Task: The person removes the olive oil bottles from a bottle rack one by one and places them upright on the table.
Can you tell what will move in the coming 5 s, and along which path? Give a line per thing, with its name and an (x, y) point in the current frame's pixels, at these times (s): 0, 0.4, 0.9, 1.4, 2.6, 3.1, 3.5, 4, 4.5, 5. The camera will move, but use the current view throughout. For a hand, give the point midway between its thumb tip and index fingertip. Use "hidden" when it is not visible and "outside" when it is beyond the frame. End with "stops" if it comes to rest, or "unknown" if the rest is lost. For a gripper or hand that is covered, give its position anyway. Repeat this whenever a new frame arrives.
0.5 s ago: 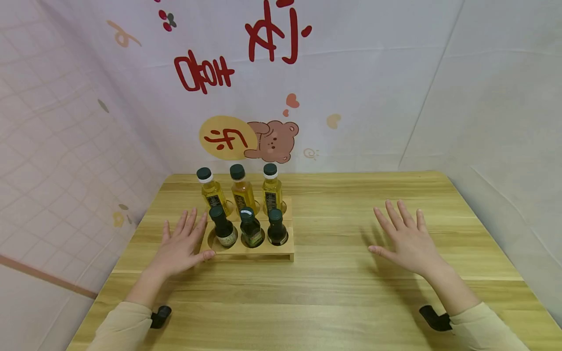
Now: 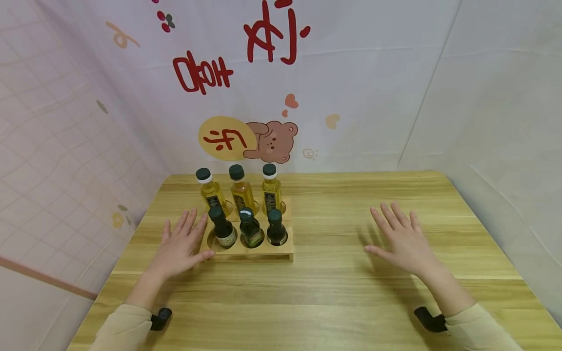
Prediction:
right hand: (370, 230) (365, 229) (353, 229) (334, 228) (291, 227) (279, 222) (276, 218) stops

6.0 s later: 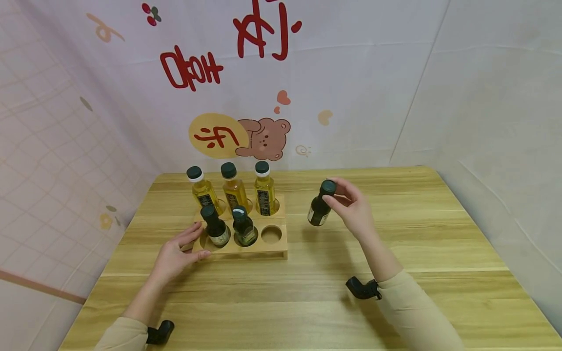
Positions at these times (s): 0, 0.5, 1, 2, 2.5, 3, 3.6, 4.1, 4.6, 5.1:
small slim dark olive oil bottle: (321, 204) (358, 197) (375, 193) (380, 193) stops
right hand: (328, 189) (367, 183) (383, 175) (389, 175) (391, 176) (396, 180) (395, 191) (378, 199) (347, 204) (315, 212)

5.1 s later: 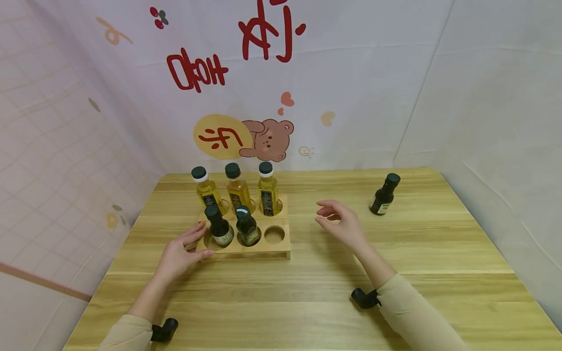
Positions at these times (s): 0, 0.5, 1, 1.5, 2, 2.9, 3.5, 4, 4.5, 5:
square dark green olive oil bottle with white-marked cap: (247, 227) (247, 227) (247, 227) (247, 227) (247, 227) (246, 227) (250, 223) (263, 215) (291, 210) (317, 212)
right hand: (318, 212) (290, 218) (265, 222) (248, 218) (243, 214) (239, 215) (246, 210) (263, 201) (293, 195) (322, 196)

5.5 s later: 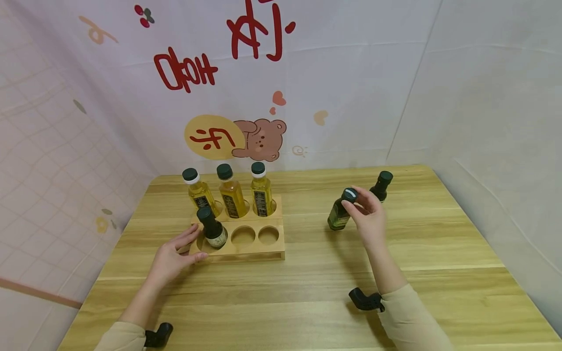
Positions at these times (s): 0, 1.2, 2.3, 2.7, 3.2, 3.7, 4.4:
square dark green olive oil bottle with white-marked cap: (341, 211) (386, 215) stops
right hand: (349, 195) (397, 197) (399, 195) (401, 197) (410, 203) (398, 211) (354, 216)

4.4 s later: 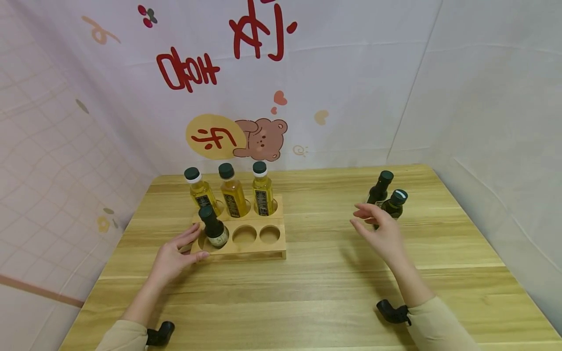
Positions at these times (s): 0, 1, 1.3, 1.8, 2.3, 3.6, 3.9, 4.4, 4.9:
right hand: (355, 215) (286, 222) (269, 223) (240, 225) (219, 225) (203, 214) stops

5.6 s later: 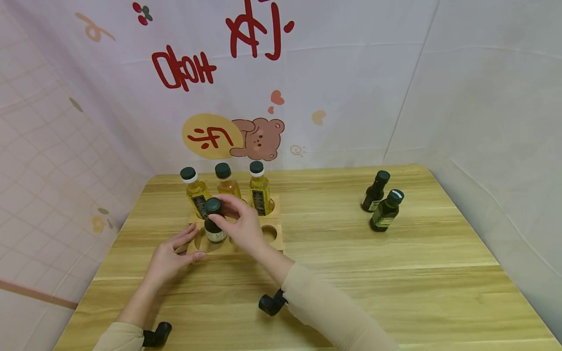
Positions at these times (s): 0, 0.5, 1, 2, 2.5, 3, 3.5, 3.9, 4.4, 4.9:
round dark olive oil bottle with cream label: (214, 221) (232, 217) (261, 211) (321, 214) (350, 221) (372, 228) (388, 233) (392, 234) stops
right hand: (209, 208) (228, 202) (261, 196) (328, 199) (361, 205) (384, 212) (402, 217) (406, 220) stops

